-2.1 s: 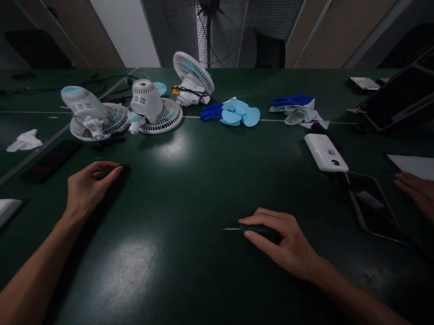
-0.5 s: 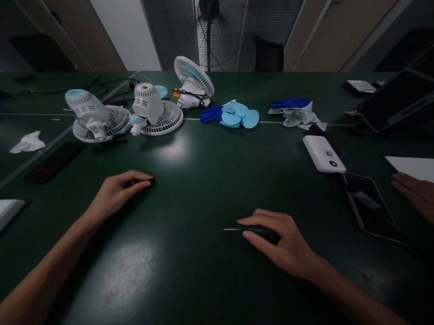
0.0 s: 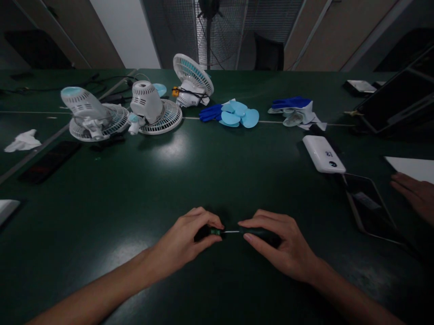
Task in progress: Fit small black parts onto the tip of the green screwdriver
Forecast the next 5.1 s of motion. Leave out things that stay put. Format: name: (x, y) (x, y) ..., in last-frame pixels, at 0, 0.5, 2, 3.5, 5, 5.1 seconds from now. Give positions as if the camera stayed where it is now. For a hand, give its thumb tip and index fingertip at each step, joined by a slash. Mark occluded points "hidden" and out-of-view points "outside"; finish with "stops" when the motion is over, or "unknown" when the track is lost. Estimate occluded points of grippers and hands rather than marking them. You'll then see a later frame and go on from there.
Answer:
small black part: (206, 233) (203, 236) (111, 169) (108, 169) (109, 165) (111, 164)
left hand: (218, 240)/(222, 230) (213, 240)/(217, 233) (106, 180)/(101, 174) (111, 171)/(106, 167) (115, 162)/(113, 160) (116, 163)/(115, 159)

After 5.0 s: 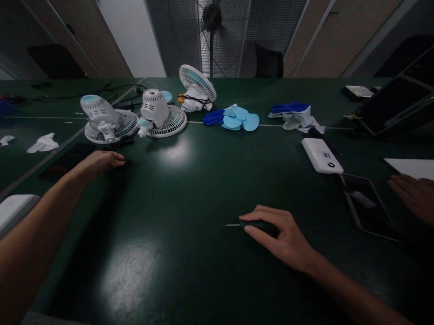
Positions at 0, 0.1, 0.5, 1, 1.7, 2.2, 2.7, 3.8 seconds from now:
small black part: (121, 164) (122, 163) (136, 169) (214, 222) stops
left hand: (126, 162)/(124, 160) (127, 162)/(126, 159) (141, 170)/(142, 168) (227, 230)/(229, 224) (222, 228)/(225, 223) stops

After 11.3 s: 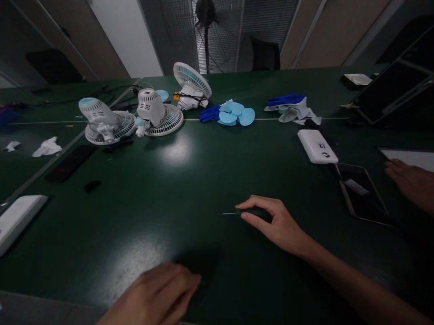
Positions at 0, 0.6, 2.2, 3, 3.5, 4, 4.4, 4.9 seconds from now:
left hand: (187, 287)/(201, 274) (204, 218)/(210, 209) (105, 180)/(100, 171) (105, 176)/(101, 169) (115, 176)/(112, 173) (112, 178)/(109, 173) (117, 178)/(115, 173) (115, 183)/(118, 174)

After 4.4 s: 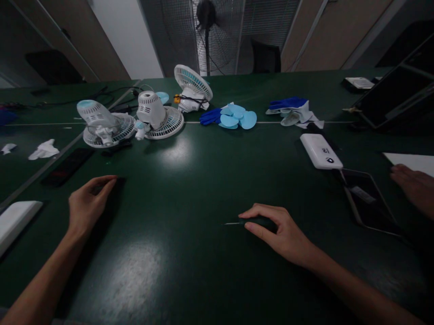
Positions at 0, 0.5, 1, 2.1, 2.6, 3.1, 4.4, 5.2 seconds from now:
green screwdriver: (258, 223) (258, 223) (258, 224) (258, 224) (257, 224) (257, 224) (257, 224) (262, 215)
small black part: (119, 183) (119, 183) (119, 183) (119, 183) (119, 183) (119, 183) (119, 183) (214, 214)
left hand: (116, 183)/(114, 178) (113, 188)/(117, 179) (113, 187)/(113, 182) (108, 184)/(104, 176) (107, 182)/(103, 177) (114, 186)/(112, 179) (118, 189)/(121, 179) (225, 220)/(234, 206)
right hand: (247, 224)/(239, 219) (247, 225)/(240, 219) (248, 225)/(240, 219) (247, 225)/(239, 220) (248, 225)/(240, 220) (248, 225)/(239, 219) (247, 225)/(239, 219) (251, 215)/(246, 211)

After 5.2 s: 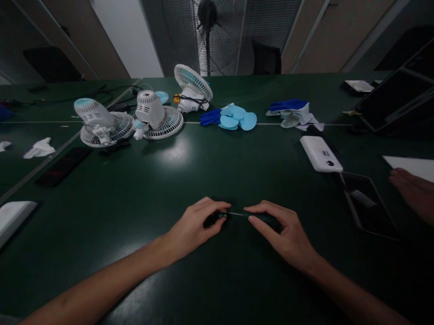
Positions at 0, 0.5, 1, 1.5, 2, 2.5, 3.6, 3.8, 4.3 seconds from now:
small black part: (213, 218) (212, 218) (214, 219) (196, 204) (122, 168) stops
left hand: (224, 224)/(233, 208) (221, 221)/(226, 215) (223, 222)/(227, 216) (188, 207)/(197, 200) (121, 174)/(119, 164) (110, 173)/(106, 169) (119, 168)/(116, 162) (123, 171)/(120, 165) (124, 171)/(121, 167)

